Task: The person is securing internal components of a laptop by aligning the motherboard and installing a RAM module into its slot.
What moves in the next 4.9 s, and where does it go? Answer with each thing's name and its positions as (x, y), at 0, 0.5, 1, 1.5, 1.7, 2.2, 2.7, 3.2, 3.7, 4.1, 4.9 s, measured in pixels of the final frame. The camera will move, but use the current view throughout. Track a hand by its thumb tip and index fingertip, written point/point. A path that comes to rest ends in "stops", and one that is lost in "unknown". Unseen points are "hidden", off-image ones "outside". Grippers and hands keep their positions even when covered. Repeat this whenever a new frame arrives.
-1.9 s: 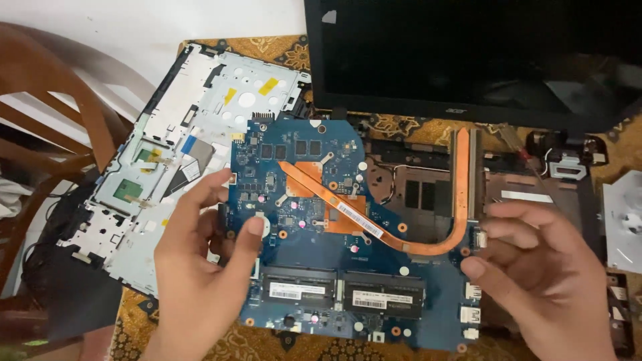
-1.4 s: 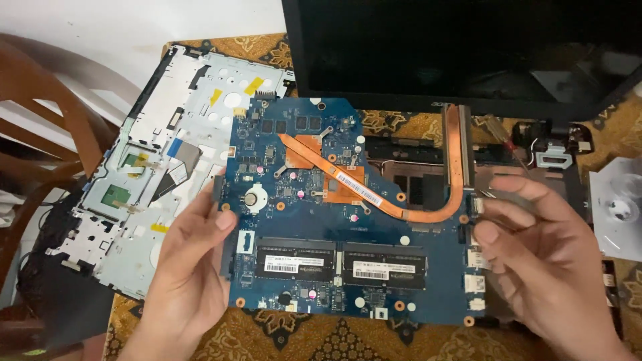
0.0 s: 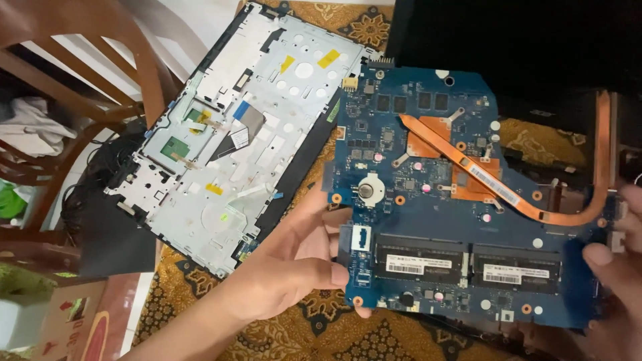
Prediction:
blue laptop motherboard with copper heat pipe: (467, 204) (460, 204) (450, 206) (444, 197) (443, 198) (436, 198) (435, 199) (435, 201) (436, 201) (435, 201) (441, 202)
left hand: (342, 276)/(348, 175) (362, 262)/(346, 150) (362, 251)/(341, 154) (355, 248)/(325, 145) (351, 246)/(317, 143) (347, 241)/(305, 148) (345, 240)/(303, 151) (344, 239)/(298, 156) (345, 240)/(301, 153) (345, 241)/(318, 161) (350, 249)/(306, 150)
right hand: (582, 245)/(628, 190) (571, 250)/(625, 189) (561, 259)/(603, 180) (543, 273)/(608, 180) (538, 272)/(603, 177) (531, 272)/(593, 180) (532, 272)/(598, 178) (534, 273)/(598, 179) (538, 270)/(599, 179) (535, 270)/(603, 180) (538, 269)/(606, 181)

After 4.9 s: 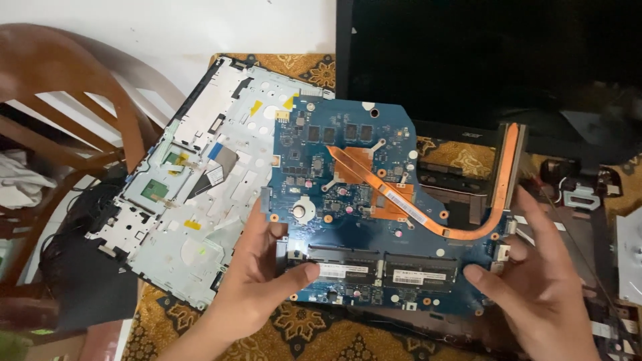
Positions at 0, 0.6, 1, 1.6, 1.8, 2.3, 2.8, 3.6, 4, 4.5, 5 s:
left hand: (312, 265)/(269, 181) (329, 279)/(271, 191) (335, 280)/(269, 196) (335, 280)/(274, 191) (336, 280)/(285, 186) (333, 278)/(281, 185) (332, 280)/(273, 188) (332, 278)/(271, 187) (303, 290)/(283, 190) (309, 309)/(292, 188) (315, 308)/(280, 201)
right hand: (475, 267)/(517, 186) (456, 284)/(520, 184) (455, 284)/(514, 186) (456, 285)/(513, 188) (455, 289)/(513, 188) (458, 291)/(511, 189) (456, 285)/(522, 183) (452, 284)/(525, 179) (456, 285)/(520, 183) (467, 282)/(517, 177) (481, 279)/(513, 178)

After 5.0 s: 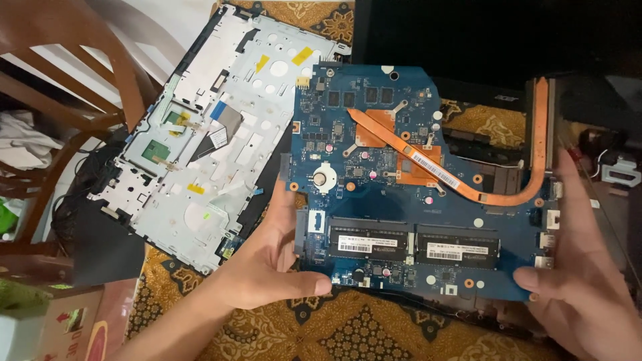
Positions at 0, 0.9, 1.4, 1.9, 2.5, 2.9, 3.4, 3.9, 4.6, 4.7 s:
blue laptop motherboard with copper heat pipe: (418, 187) (409, 195) (405, 194) (429, 173) (442, 160) (438, 160) (435, 158) (436, 155) (433, 162) (434, 161)
left hand: (324, 280)/(289, 165) (336, 265)/(287, 164) (315, 232)/(316, 155) (318, 221)/(284, 154) (342, 245)/(346, 233) (344, 244)/(344, 230) (350, 248)/(342, 236) (351, 242)/(344, 232) (364, 242)/(351, 226) (364, 241)/(356, 225)
right hand: (508, 257)/(556, 147) (490, 262)/(548, 158) (492, 261)/(540, 168) (509, 248)/(567, 161) (518, 303)/(525, 249) (522, 308)/(525, 257) (503, 284)/(531, 219) (515, 303)/(519, 260) (498, 255)/(595, 167) (499, 254)/(595, 167)

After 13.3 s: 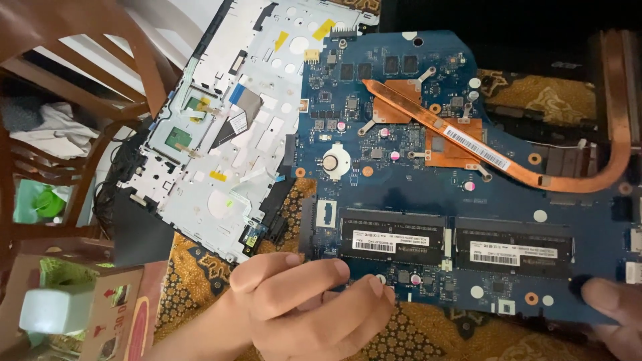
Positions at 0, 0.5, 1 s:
left hand: (389, 298)/(386, 311) (395, 301)/(391, 300) (382, 288)/(385, 287)

